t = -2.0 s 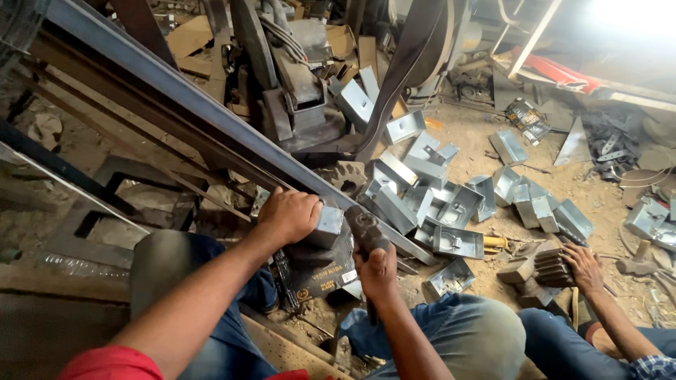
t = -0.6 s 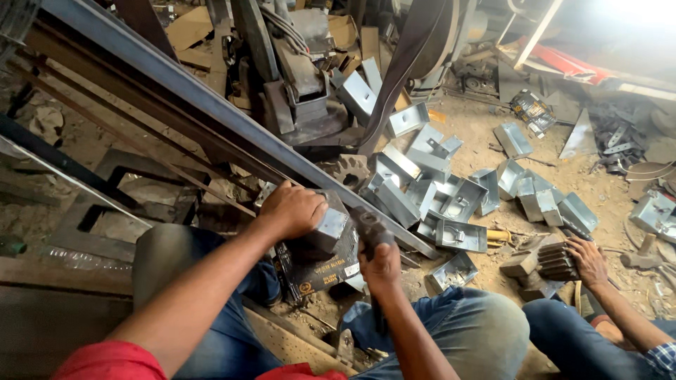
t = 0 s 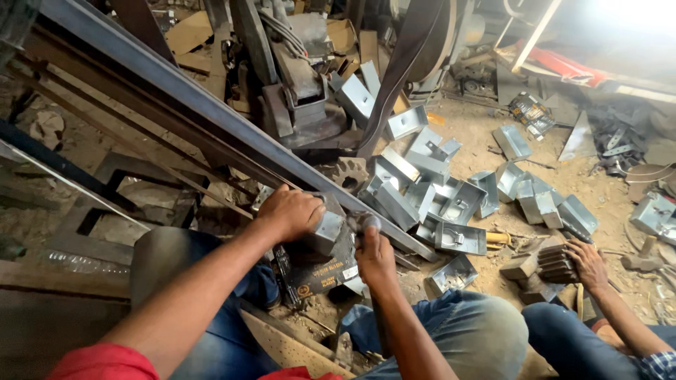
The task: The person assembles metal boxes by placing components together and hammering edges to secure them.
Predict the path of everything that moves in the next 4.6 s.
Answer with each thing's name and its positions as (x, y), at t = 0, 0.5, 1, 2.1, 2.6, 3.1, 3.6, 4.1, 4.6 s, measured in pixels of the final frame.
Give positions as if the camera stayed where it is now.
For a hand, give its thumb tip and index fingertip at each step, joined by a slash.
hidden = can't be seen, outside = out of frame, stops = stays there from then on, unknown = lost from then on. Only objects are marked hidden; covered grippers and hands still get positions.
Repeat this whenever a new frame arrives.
long galvanized metal box: (302, 214) (307, 213) (314, 179) (321, 194) stops
steel hammer with dark handle: (371, 245) (368, 248) (378, 244) (382, 220) (373, 211) (370, 211) (379, 211) (362, 214) (369, 209)
left hand: (323, 208)/(314, 211) (328, 223)/(320, 207) (320, 216)/(306, 190) (334, 226)/(325, 226) (337, 227)/(330, 225) stops
right hand: (375, 230)/(360, 246) (381, 226)/(360, 250) (399, 227)/(369, 241) (391, 208)/(363, 227) (372, 192)/(361, 213) (377, 192)/(363, 223) (384, 190)/(364, 220) (364, 199)/(357, 230) (373, 193)/(368, 221)

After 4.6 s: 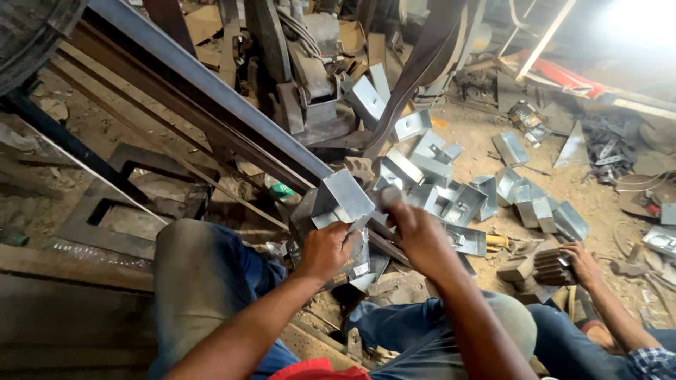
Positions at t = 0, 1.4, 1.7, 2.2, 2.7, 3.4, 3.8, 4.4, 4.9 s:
long galvanized metal box: (342, 202) (343, 203) (343, 200) (342, 203) (322, 202) (325, 205) stops
steel hammer with dark handle: (395, 214) (396, 227) (389, 231) (391, 246) (404, 279) (429, 251) (385, 245) (378, 246) (386, 238)
left hand: (358, 231)/(353, 229) (361, 233)/(353, 233) (360, 233)/(352, 234) (358, 232)/(348, 233) (319, 196)/(319, 202) (342, 212)/(330, 218) (349, 194)/(336, 202) stops
right hand: (402, 200)/(393, 226) (409, 204)/(383, 234) (396, 205)/(379, 241) (414, 213)/(384, 240) (432, 250)/(401, 267) (462, 256)/(415, 245) (390, 245)/(376, 252) (389, 235)/(369, 251) (401, 232)/(373, 240)

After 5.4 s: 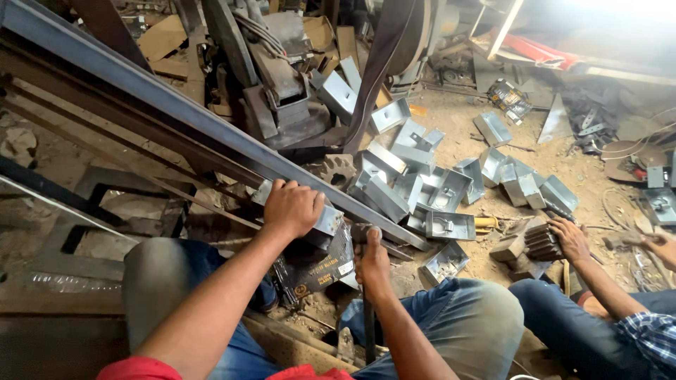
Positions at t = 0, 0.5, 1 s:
right hand: (379, 228)/(358, 252) (353, 251)/(353, 253) (365, 243)/(357, 252)

